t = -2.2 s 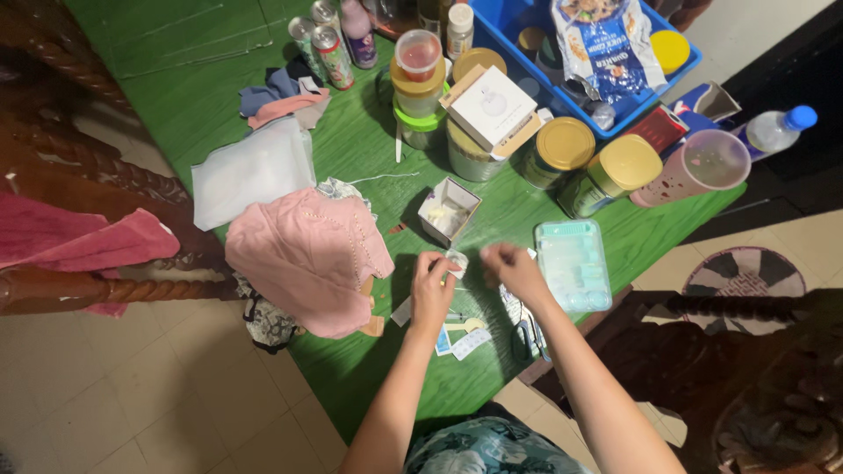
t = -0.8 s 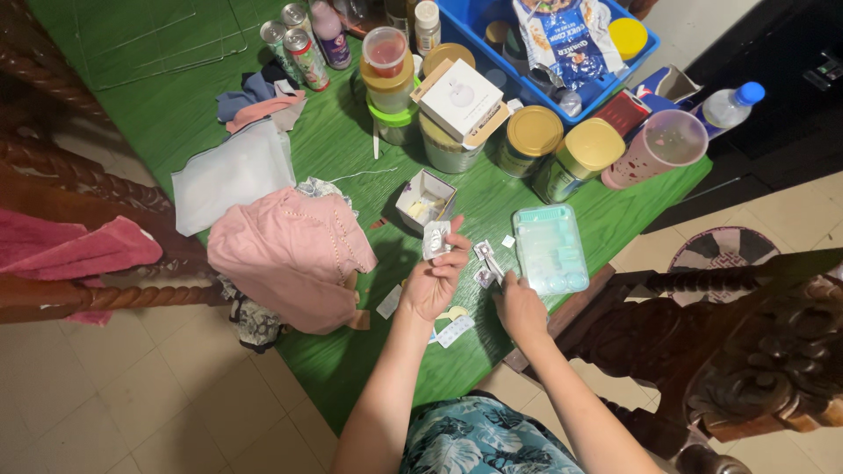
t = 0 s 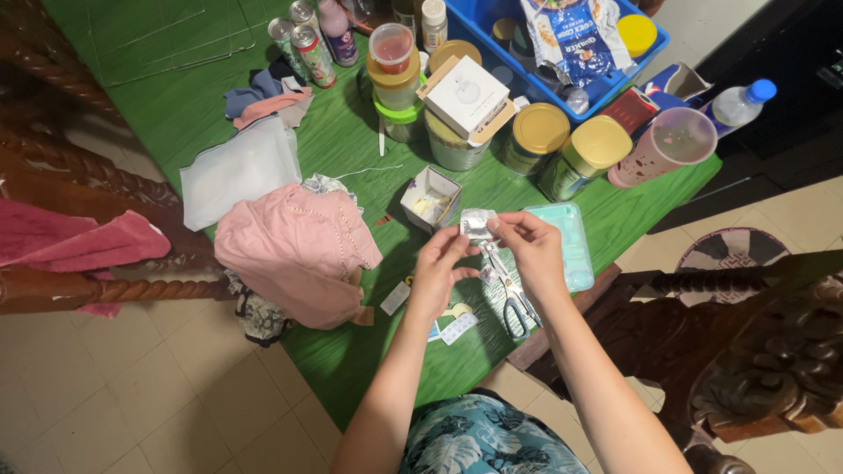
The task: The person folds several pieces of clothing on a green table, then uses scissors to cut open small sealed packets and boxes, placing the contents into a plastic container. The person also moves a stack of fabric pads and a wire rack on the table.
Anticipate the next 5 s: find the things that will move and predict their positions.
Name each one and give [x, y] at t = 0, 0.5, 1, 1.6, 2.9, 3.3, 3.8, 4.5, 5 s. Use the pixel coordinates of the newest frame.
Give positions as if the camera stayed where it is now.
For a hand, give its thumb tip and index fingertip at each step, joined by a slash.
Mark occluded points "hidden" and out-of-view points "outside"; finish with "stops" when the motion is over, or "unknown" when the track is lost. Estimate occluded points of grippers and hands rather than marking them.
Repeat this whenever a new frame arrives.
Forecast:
short silver blister pack: [477, 225] [476, 228] [424, 209] [430, 204] hidden hidden hidden hidden hidden
blue and white packet: [433, 330] [433, 330] [433, 330] [433, 330] [433, 330] [433, 330] [426, 317] [503, 253] [503, 253]
white rectangular packet: [395, 298] [395, 298] [397, 296] [398, 295] [393, 253] [403, 275] [390, 278] [493, 249] [493, 249]
small yellow-handled scissors: hidden hidden [421, 288] [421, 288] [427, 207] stops
small clear syringe: [423, 308] [423, 308] [423, 308] [423, 308] [423, 308] [423, 308] [423, 308] [425, 302] [444, 256]
left hand: [461, 238]/[469, 233] [457, 237]/[467, 233] [424, 225]/[426, 209] [399, 304]/[394, 291] [396, 257]/[392, 246] [412, 287]/[404, 283] [396, 286]/[392, 283] [413, 302]/[407, 288] [415, 273]/[407, 262]
right hand: [494, 225]/[491, 221] [496, 225]/[488, 224] [478, 261]/[471, 251] [452, 278]/[454, 274] [432, 226]/[430, 203] [425, 277]/[434, 272] [431, 322]/[438, 312] [493, 264]/[498, 256] [461, 272]/[461, 247]

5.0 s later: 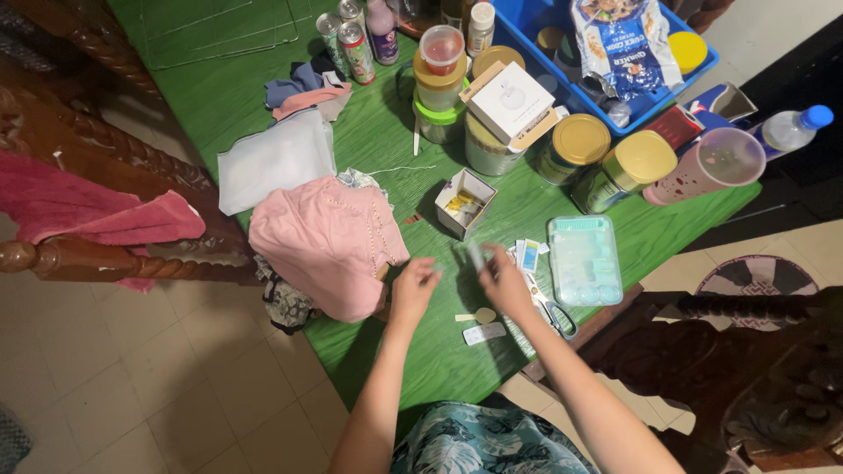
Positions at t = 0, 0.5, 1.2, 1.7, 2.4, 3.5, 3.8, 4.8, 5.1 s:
blue-handled scissors: [545, 304] [545, 304] [545, 304] [545, 304] [545, 304] [545, 304] [540, 301] [549, 310] [513, 317]
long white and silver blister strip: [483, 333] [483, 333] [483, 333] [483, 333] [483, 333] [489, 292] [487, 274] [476, 248] [466, 236]
small clear syringe: [476, 257] [477, 206] [473, 210] [477, 231] [510, 246] hidden hidden hidden hidden
left hand: [438, 273]/[430, 262] [464, 224]/[461, 206] [456, 220]/[455, 210] [466, 231]/[466, 222] [465, 264]/[466, 255] [481, 291]/[486, 290] [478, 283]/[478, 269] [459, 251]/[451, 237] [449, 244]/[442, 237]
right hand: [483, 274]/[485, 250] [484, 223]/[475, 212] [497, 214]/[491, 212] [478, 241]/[474, 223] [517, 245]/[513, 242] [502, 295]/[499, 287] [539, 316]/[545, 300] [516, 305]/[533, 288] [491, 314]/[479, 293]

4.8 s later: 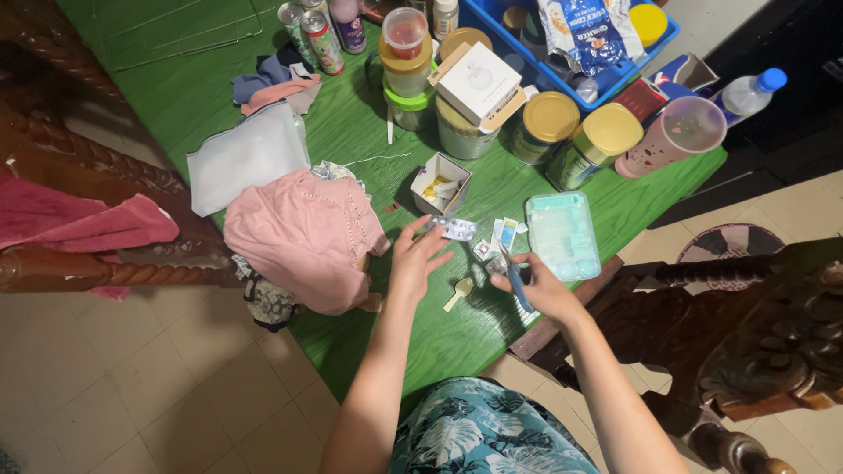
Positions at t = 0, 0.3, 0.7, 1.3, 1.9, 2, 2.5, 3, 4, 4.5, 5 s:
blue-handled scissors: [515, 276] [477, 280] [464, 275] [461, 275] [464, 277] [463, 277] [466, 276] [460, 240] [481, 236] [453, 298] [423, 252]
long white and silver blister strip: [453, 228] [443, 216] [455, 220] [456, 223] [445, 229] [447, 228] [449, 228] [443, 192] [433, 189] stops
small white blister piece: hidden hidden hidden hidden hidden hidden hidden hidden [425, 195] [433, 262] [436, 264]
left hand: [436, 231]/[429, 218] [427, 225]/[419, 219] [437, 233]/[435, 229] [441, 236]/[439, 230] [429, 228]/[430, 216] [431, 226]/[433, 214] [435, 223]/[435, 209] [427, 190]/[427, 179] [423, 201]/[421, 189] [432, 262]/[430, 253] [436, 265]/[434, 258]
right hand: [495, 282]/[511, 265] [470, 291]/[458, 272] [450, 280]/[447, 264] [447, 282]/[449, 277] [456, 294]/[450, 283] [457, 293]/[451, 282] [457, 291]/[453, 284] [447, 250]/[444, 249] [464, 227]/[470, 225] [459, 303]/[464, 281] [463, 274]/[467, 265]

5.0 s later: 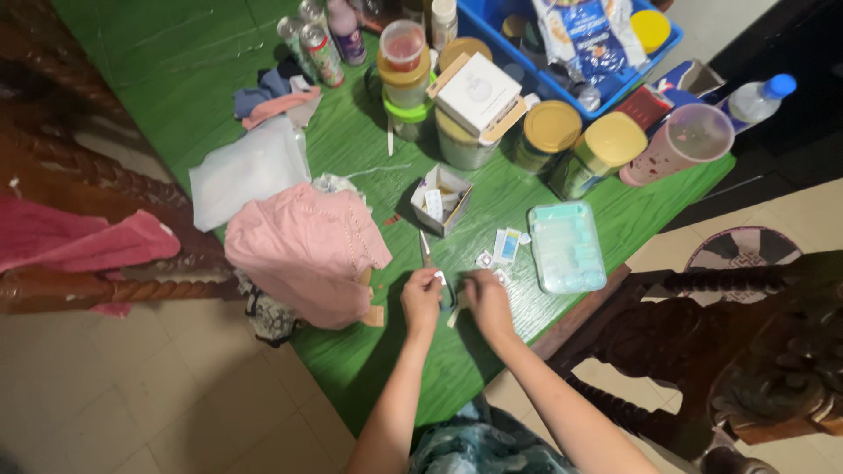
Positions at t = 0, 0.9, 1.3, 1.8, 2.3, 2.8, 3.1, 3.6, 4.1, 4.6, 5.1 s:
blue and white packet: [510, 246] [503, 230] [504, 222] [507, 202] [493, 211] [480, 230] [482, 223] [473, 173] hidden hidden hidden
white rectangular packet: [501, 244] [501, 244] [501, 244] [501, 244] [501, 244] [501, 238] [514, 189] [458, 176] [448, 171] [468, 249] [451, 278]
white square box lid: [478, 92] [478, 92] [478, 92] [478, 92] [478, 92] [478, 92] [478, 92] [478, 92] [499, 114] [504, 235] [496, 261]
white square box base: hidden hidden hidden hidden hidden hidden hidden [478, 87] [488, 118] [492, 248] [475, 283]
single-pill blister square: [485, 259] [498, 235] [496, 231] [494, 225] [491, 219] [477, 242] [478, 234] hidden hidden hidden hidden
single-pill blister square: [502, 276] [497, 247] [496, 241] [494, 233] [493, 225] [478, 248] [481, 240] hidden hidden hidden hidden
small white blister piece: [439, 276] [486, 244] [474, 242] [493, 210] hidden hidden hidden hidden hidden hidden hidden
left hand: [439, 277]/[437, 270] [486, 253]/[484, 236] [481, 244]/[480, 236] [503, 210]/[501, 203] [479, 205]/[490, 206] [468, 229]/[479, 232] [469, 222]/[481, 223] [463, 171]/[469, 175] [468, 167]/[468, 171] [486, 251]/[475, 232] [470, 287]/[457, 263]
right hand: [466, 286]/[470, 277] [503, 252]/[508, 219] [506, 232]/[504, 221] [514, 199]/[507, 195] [519, 197]/[511, 188] [507, 246]/[507, 220] [525, 203]/[531, 199] [485, 129]/[518, 84] [492, 148]/[526, 86] [504, 266]/[526, 212] [490, 291]/[518, 254]

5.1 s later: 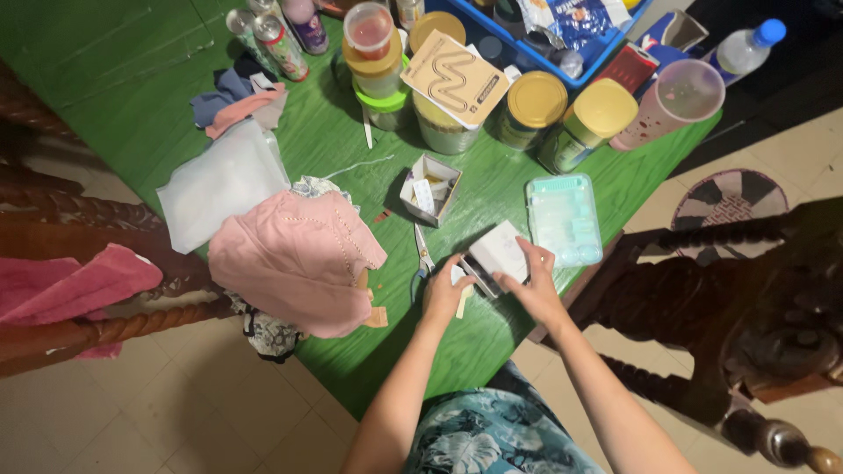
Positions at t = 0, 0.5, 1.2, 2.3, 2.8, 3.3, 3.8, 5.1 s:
blue-handled scissors: [425, 262] [425, 262] [425, 262] [406, 282] [407, 286] [392, 320] stops
white rectangular packet: [457, 274] [460, 269] [417, 306] [530, 273] stops
white square box lid: [501, 252] [502, 184] stops
white square box base: [482, 276] [494, 263] [451, 315] [480, 343] stops
bunch of white and red sachets: hidden [492, 254] [451, 301] [476, 309] [484, 314] [479, 306] [477, 293] [450, 276]
left hand: [475, 278]/[460, 255] [473, 268]/[457, 253] [428, 307]/[416, 297] [423, 298]/[419, 274] [402, 290]/[402, 281] [462, 278]/[488, 280] [474, 288]/[475, 270] [437, 273]/[443, 264]
right hand: [497, 281]/[521, 240] [546, 206]/[541, 205] [477, 309]/[470, 291] [480, 328]/[484, 304] [491, 312]/[487, 297] [492, 299]/[486, 291] [492, 292]/[487, 275] [504, 251]/[503, 245]

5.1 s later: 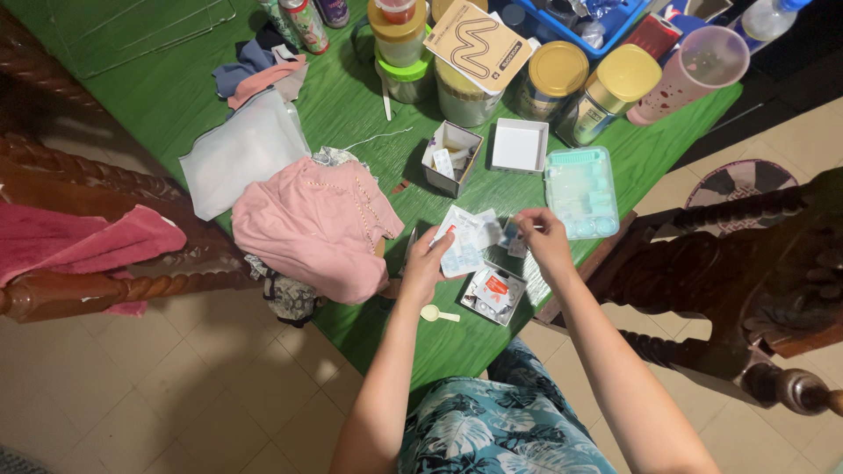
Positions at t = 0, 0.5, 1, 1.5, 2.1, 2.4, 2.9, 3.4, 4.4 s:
bunch of white and red sachets: [464, 240] [467, 236] [463, 226] [471, 222] [471, 222] [473, 227] [472, 224] [473, 223] [481, 230]
left hand: [451, 236]/[457, 229] [449, 233]/[455, 222] [450, 228]/[454, 217] [464, 230]/[467, 219] [464, 230]/[466, 219] [458, 229]/[458, 220] [451, 227]/[460, 224] [454, 226]/[454, 214] [488, 225]/[485, 206]
right hand: [518, 220]/[518, 215] [493, 252]/[488, 237] [493, 237]/[491, 233] [497, 217]/[493, 216] [504, 213]/[499, 214] [517, 220]/[506, 218] [506, 236]/[498, 220] [501, 231]/[499, 224] [497, 215]/[497, 210]

